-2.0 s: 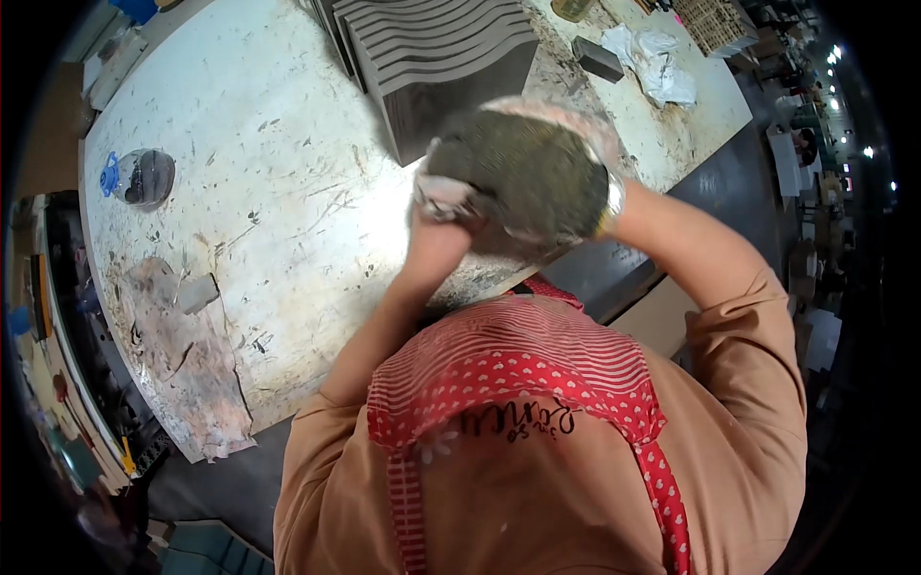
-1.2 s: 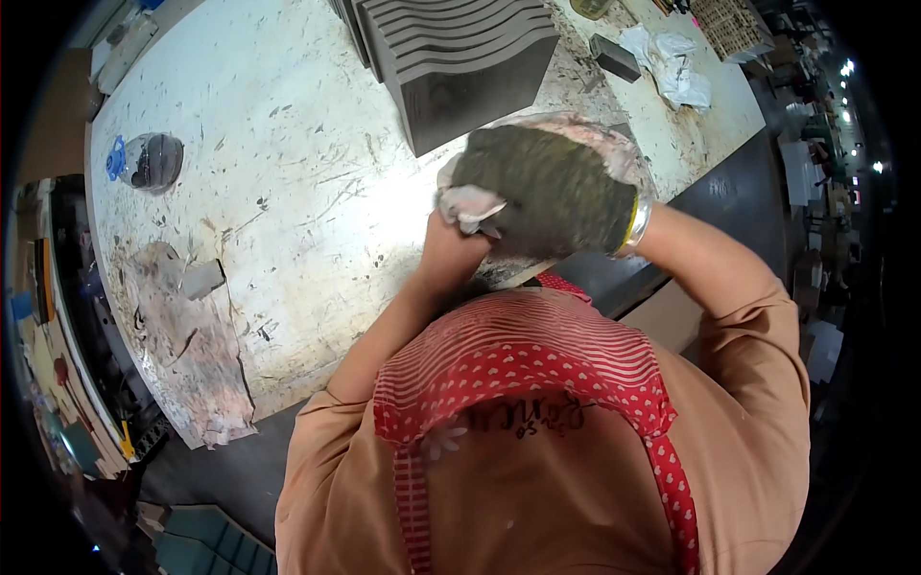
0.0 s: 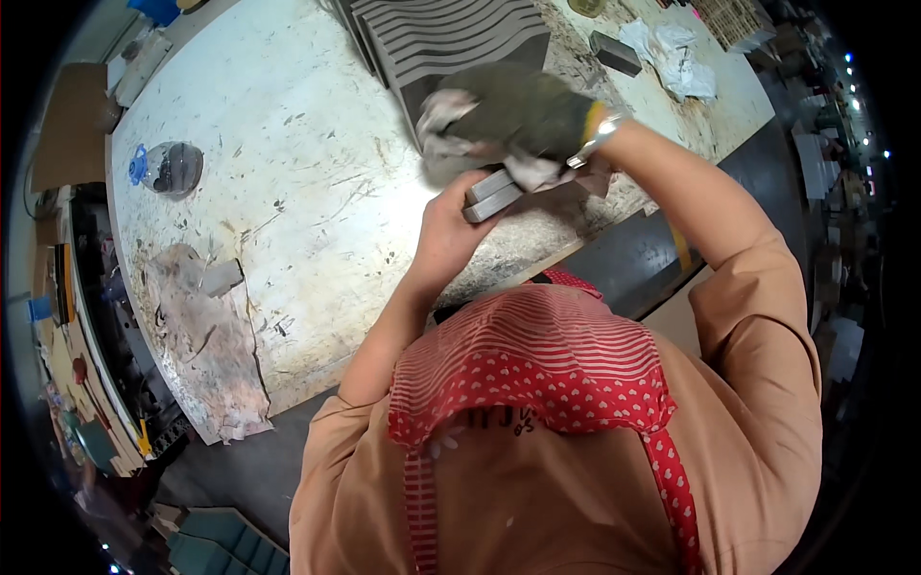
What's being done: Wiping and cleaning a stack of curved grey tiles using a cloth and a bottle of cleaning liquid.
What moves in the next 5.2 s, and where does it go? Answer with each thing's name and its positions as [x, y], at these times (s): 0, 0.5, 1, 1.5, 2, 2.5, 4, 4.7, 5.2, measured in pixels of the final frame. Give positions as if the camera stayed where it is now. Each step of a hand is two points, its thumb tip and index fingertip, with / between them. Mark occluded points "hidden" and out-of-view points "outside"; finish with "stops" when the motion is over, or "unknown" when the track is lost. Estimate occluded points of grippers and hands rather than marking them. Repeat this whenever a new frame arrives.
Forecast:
curved grey tile: [518, 191] [513, 204] [495, 194] [521, 183] [514, 196] [463, 215] [466, 220] [467, 203] [476, 218]
curved grey tile: [507, 180] [505, 189] [484, 183] [515, 170] [512, 182] [466, 199] [482, 207] [471, 188] [487, 207]
stained pinkish rag: [458, 137] [503, 122] [510, 136] [580, 101] [578, 146] [565, 206] [456, 196] [544, 205] [495, 216]
left hand: [499, 216]/[487, 184] [506, 221]/[490, 180] [502, 207]/[485, 178] [502, 210]/[481, 180] [472, 224]/[462, 185] [353, 171]/[383, 150] [346, 158]/[392, 156] [355, 155]/[401, 153] [356, 154]/[408, 150]
right hand: [481, 167]/[435, 142] [505, 167]/[459, 139] [520, 180]/[495, 138] [603, 135]/[590, 112] [588, 165]/[575, 145] [535, 190]/[512, 168] [498, 199]/[471, 192] [538, 225]/[502, 217] [530, 219]/[493, 213]

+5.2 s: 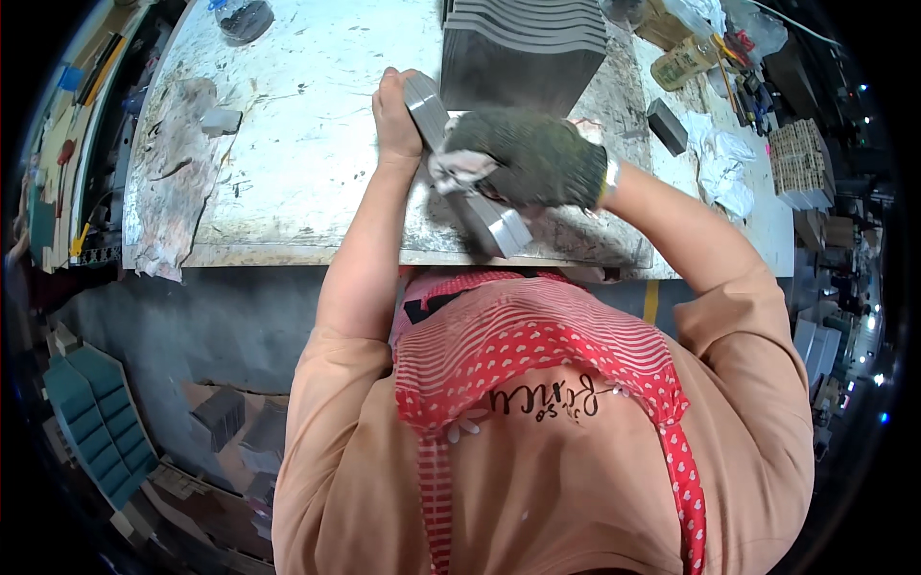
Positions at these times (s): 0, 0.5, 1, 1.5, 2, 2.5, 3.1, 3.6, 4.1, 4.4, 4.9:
curved grey tile: [455, 181] [455, 172] [449, 172] [452, 181] [466, 190] [461, 185] [456, 191] [467, 188] [469, 186] [476, 191] [450, 174]
curved grey tile: [471, 177] [466, 162] [465, 163] [463, 166] [482, 184] [472, 177] [468, 183] [482, 184] [477, 170] [490, 190] [458, 161]
stained pinkish rag: [465, 170] [523, 214] [587, 179] [496, 200] [471, 161] [546, 249] [581, 208] [476, 137] [520, 185] [504, 166] [568, 199]
left hand: [386, 69]/[430, 93] [388, 68]/[431, 93] [398, 66]/[431, 81] [422, 78]/[442, 91] [421, 79]/[438, 96] [417, 79]/[435, 96] [415, 81]/[431, 95] [424, 78]/[439, 93] [429, 80]/[446, 96] [437, 82]/[455, 96] [373, 93]/[385, 98]
right hand: [496, 190]/[465, 165] [524, 244]/[492, 224] [598, 164]/[580, 129] [484, 192]/[451, 166] [485, 168]/[469, 145] [564, 264]/[529, 241] [590, 199]/[577, 169] [484, 167]/[467, 127] [509, 204]/[482, 184] [511, 204]/[492, 183] [550, 200]/[532, 165]

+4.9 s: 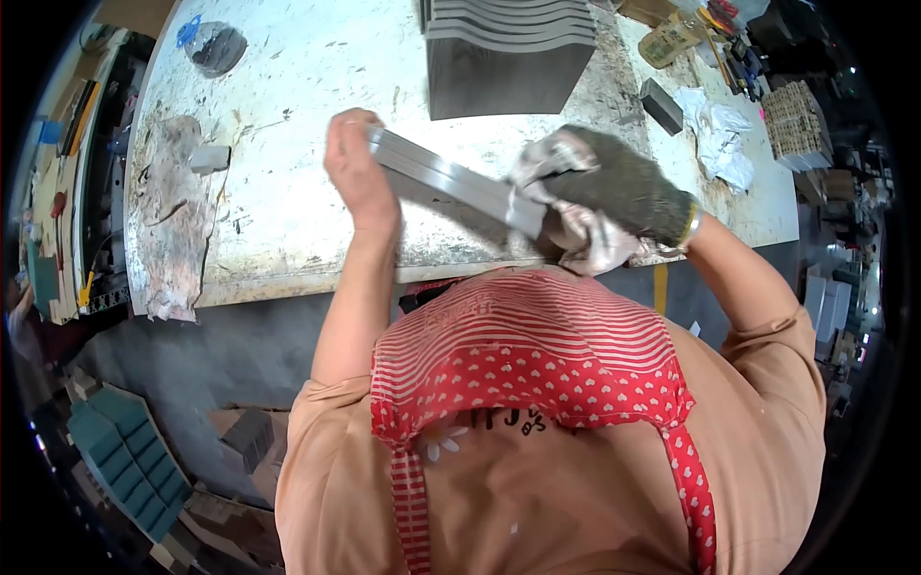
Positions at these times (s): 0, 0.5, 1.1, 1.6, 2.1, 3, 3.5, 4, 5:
curved grey tile: [452, 190] [445, 174] [422, 173] [464, 174] [453, 178] [449, 141] [347, 168] [312, 173] [312, 173]
curved grey tile: [458, 175] [447, 158] [414, 159] [468, 157] [464, 167] [471, 112] [468, 119] [468, 122] [457, 157]
stained pinkish rag: [573, 204] [547, 197] [519, 111] [576, 171] [544, 174] [532, 143] [492, 121] [545, 140] [488, 200]
left hand: [361, 117]/[375, 119] [378, 146]/[361, 126] [410, 172]/[392, 142] [406, 181]/[396, 152] [398, 155]/[418, 125] [422, 127]/[391, 83] [272, 133]/[273, 121] [290, 121]/[272, 95] [407, 51]/[443, 92]
right hand: [555, 208]/[534, 173] [535, 168]/[531, 149] [471, 146]/[451, 101] [563, 128]/[566, 109] [512, 162]/[519, 136] [524, 139]/[520, 111] [511, 124]/[523, 107] [539, 125]/[539, 103] [488, 202]/[474, 182]

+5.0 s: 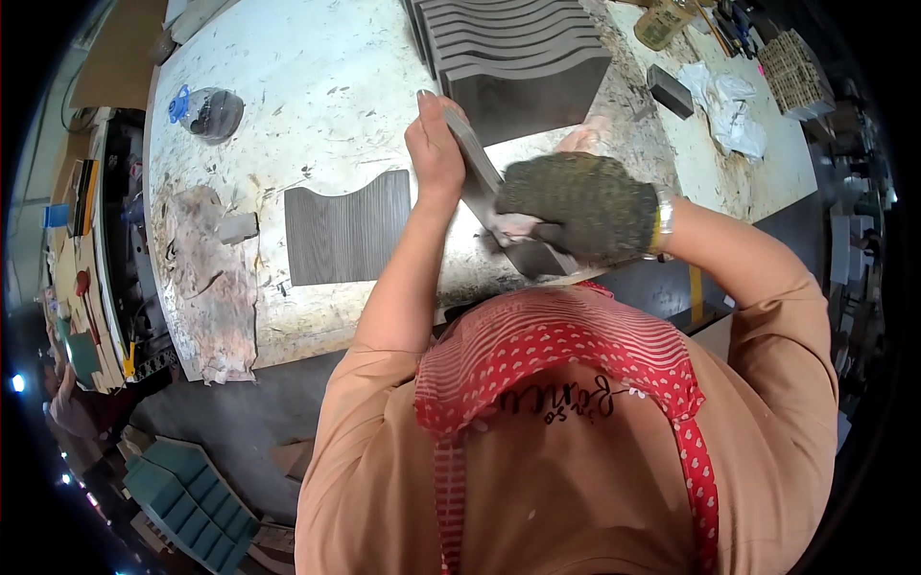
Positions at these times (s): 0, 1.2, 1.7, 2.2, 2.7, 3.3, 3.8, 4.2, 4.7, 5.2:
curved grey tile: [489, 194] [491, 204] [469, 216] [488, 245] [463, 214] [465, 201] [450, 207] [446, 211] [484, 177] [511, 147]
stained pinkish rag: [525, 227] [570, 258] [592, 224] [480, 194] [661, 238] [799, 141] [712, 56] stops
white cloth: [725, 112] [725, 112] [725, 112] [725, 112] [725, 112] [725, 112] [725, 112] [740, 120] [800, 132] [768, 165]
left hand: [418, 96]/[462, 128] [411, 106]/[454, 137] [382, 124]/[424, 145] [382, 123]/[420, 144] [385, 116]/[422, 145] [358, 131]/[395, 147] [343, 131]/[378, 149] [334, 138]/[373, 159] [395, 145]/[395, 133] [447, 119]/[434, 112]
right hand: [529, 238]/[513, 221] [584, 255]/[546, 235] [604, 200]/[588, 164] [485, 258]/[470, 243] [703, 193]/[675, 184] [828, 143]/[833, 133] [756, 82]/[764, 83] [750, 131]/[759, 126] [851, 148]/[857, 127] unknown

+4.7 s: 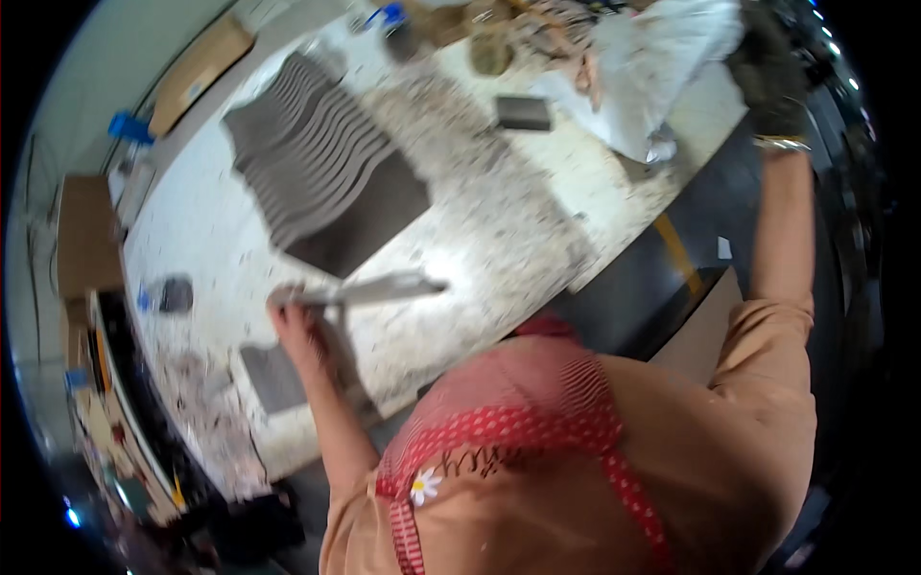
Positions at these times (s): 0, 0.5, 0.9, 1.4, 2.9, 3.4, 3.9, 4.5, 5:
curved grey tile: [367, 293] [366, 266] [362, 253] stops
white cloth: [655, 72] [626, 143] [561, 192] [608, 185] [602, 184] [586, 177] [600, 160] [593, 154] [591, 179]
dark sanding block: [522, 112] [522, 112] [522, 112] [522, 112] [508, 130] [421, 84] stops
plastic bottle with orange cap: [491, 39] [491, 39] [491, 39] [491, 39] [491, 39] [482, 31] [509, 63] [539, 188] [506, 185]
left hand: [286, 298]/[285, 287] [306, 270]/[298, 265] [292, 266]/[283, 265] [423, 218]/[413, 195] [507, 151]/[505, 119] [511, 58]/[458, 25] [528, 83]/[485, 53] [552, 203]/[539, 155] [525, 194]/[527, 155]
right hand: [734, 39]/[726, 7] [771, 66]/[764, 25] [563, 220]/[569, 174] [624, 177]/[605, 150] [634, 167]/[614, 159] [614, 169]/[598, 156] [622, 146]/[619, 120] [597, 134]/[580, 120] [604, 150]/[569, 149]

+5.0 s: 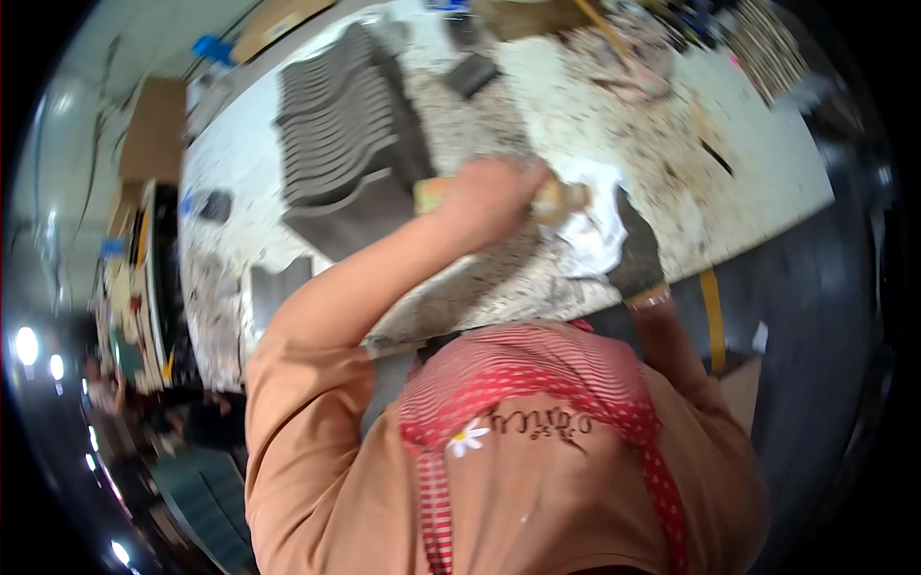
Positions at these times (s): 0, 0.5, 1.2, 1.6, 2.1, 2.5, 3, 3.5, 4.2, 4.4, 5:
curved grey tile: [350, 220] [350, 220] [350, 220] [350, 220] [350, 220] [350, 220] [350, 220] [350, 220] [371, 219] [375, 233] [368, 252]
white cloth: [590, 218] [591, 223] [585, 223] [594, 222] [604, 220] [606, 221] [638, 160] [627, 185] [523, 185] [503, 159] [378, 243]
plastic bottle with orange cap: [504, 198] [516, 196] [484, 208] [495, 206] [496, 190] [522, 185] [585, 77] [570, 76] [562, 87] stops
left hand: [520, 213]/[533, 174] [532, 211]/[547, 174] [500, 219]/[513, 178] [499, 222]/[525, 179] [500, 208]/[532, 162] [535, 204]/[555, 168] [598, 99]/[572, 63] [586, 106]/[550, 59] [333, 227]/[314, 216] [334, 259]/[328, 246] [343, 262]/[345, 247]
right hand: [623, 191]/[589, 179] [587, 215]/[588, 182] [628, 195]/[587, 186] [634, 197]/[599, 181] [647, 198]/[614, 180] [646, 188]/[607, 179] [661, 173]/[673, 149] [641, 182]/[651, 157] [532, 181]/[532, 142] [533, 116]/[517, 100] [388, 256]/[371, 237]

